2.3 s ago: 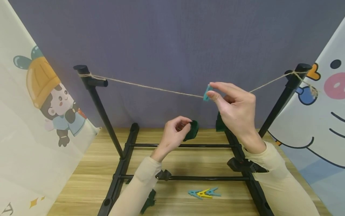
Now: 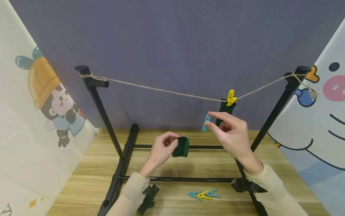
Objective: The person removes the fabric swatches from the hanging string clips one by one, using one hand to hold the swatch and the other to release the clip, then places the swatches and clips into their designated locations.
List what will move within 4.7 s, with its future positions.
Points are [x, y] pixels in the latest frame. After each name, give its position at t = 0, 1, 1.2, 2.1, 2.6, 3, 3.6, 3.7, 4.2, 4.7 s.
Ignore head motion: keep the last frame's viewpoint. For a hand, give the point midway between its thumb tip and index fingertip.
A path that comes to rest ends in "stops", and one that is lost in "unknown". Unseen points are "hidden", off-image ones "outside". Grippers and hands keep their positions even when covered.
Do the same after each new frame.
dark green fabric swatch: [181, 147] [178, 152] [178, 154] [175, 157] [173, 159] [171, 162] [167, 168] [166, 169] [160, 177] [157, 183]
blue clothespin: [206, 122] [207, 129] [208, 130] [209, 136] [210, 138] [211, 140] [213, 144] [213, 144] [215, 149] [216, 156]
left hand: [180, 141] [177, 146] [177, 148] [174, 152] [172, 154] [170, 157] [167, 161] [166, 162] [161, 171] [158, 174]
right hand: [209, 121] [209, 128] [210, 129] [211, 135] [213, 137] [215, 139] [215, 143] [215, 143] [217, 149] [217, 154]

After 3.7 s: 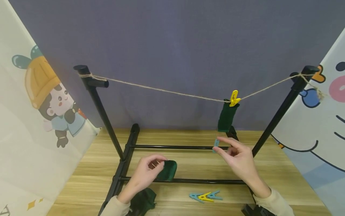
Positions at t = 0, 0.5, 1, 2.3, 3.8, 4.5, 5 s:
dark green fabric swatch: [168, 171] [162, 179] [158, 185] [149, 194] [154, 195] stops
blue clothespin: [216, 146] [217, 151] [218, 158] [224, 170] [217, 192] stops
left hand: [167, 164] [162, 173] [159, 176] [155, 188] [157, 179] [159, 178] [162, 175]
right hand: [218, 145] [219, 150] [220, 156] [226, 168] [226, 195] [225, 194] [224, 183]

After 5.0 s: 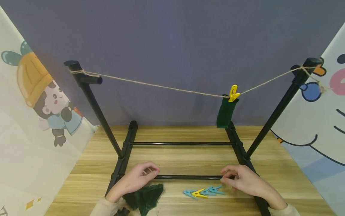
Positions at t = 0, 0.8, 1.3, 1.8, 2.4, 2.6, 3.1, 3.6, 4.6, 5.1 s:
left hand: [161, 173] [165, 170] [169, 170] [172, 168] [175, 162] [177, 159] [181, 157] [183, 155] [188, 152] [191, 148]
right hand: [223, 179] [221, 162] [218, 157] [215, 155] [213, 154] [213, 152] [217, 147] [220, 141] [222, 134] [224, 126]

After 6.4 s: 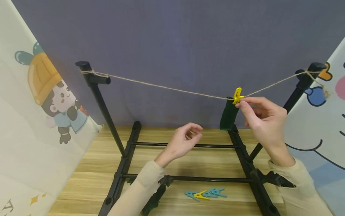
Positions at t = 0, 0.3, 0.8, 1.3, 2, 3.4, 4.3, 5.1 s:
dark green fabric swatch: [230, 114] [230, 114] [230, 114] [231, 116] [232, 118] [232, 117] [217, 129] [210, 133]
yellow clothespin: [238, 96] [238, 96] [237, 95] [239, 97] [241, 98] [242, 96] [246, 91] [249, 93]
left hand: [204, 134] [212, 129] [224, 120] [229, 119] [229, 123] [229, 123] [218, 128] [211, 131]
right hand: [244, 103] [250, 95] [246, 92] [247, 91] [248, 92] [249, 89] [256, 83] [262, 86]

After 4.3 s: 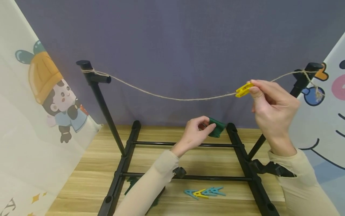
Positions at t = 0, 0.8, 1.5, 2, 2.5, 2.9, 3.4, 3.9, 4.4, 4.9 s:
dark green fabric swatch: [216, 128] [209, 131] [204, 136] [201, 139] [200, 142] [200, 143] [200, 144] [199, 144] [198, 145] [197, 147]
yellow clothespin: [244, 90] [247, 92] [239, 98] [240, 101] [241, 107] [240, 111] [236, 113] [234, 117] [231, 122] [231, 127]
left hand: [217, 127] [210, 130] [205, 135] [203, 138] [201, 141] [201, 143] [201, 144] [200, 144] [199, 145] [197, 147]
right hand: [253, 83] [259, 85] [249, 93] [248, 99] [249, 106] [247, 110] [244, 112] [241, 115] [240, 118] [239, 123]

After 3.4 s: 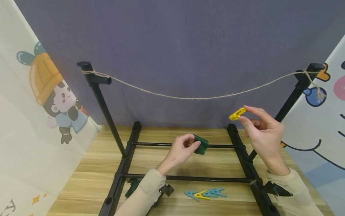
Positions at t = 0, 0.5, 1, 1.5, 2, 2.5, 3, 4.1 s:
dark green fabric swatch: [201, 145] [200, 145] [199, 146] [198, 148] [194, 150] [189, 154] [186, 160] [173, 169]
yellow clothespin: [237, 114] [235, 118] [232, 123] [231, 128] [230, 132] [228, 137] [226, 143] [224, 153]
left hand: [202, 145] [201, 145] [200, 146] [198, 148] [194, 151] [190, 154] [186, 159] [173, 168]
right hand: [245, 113] [242, 116] [241, 119] [239, 123] [239, 130] [236, 136] [233, 143] [230, 153]

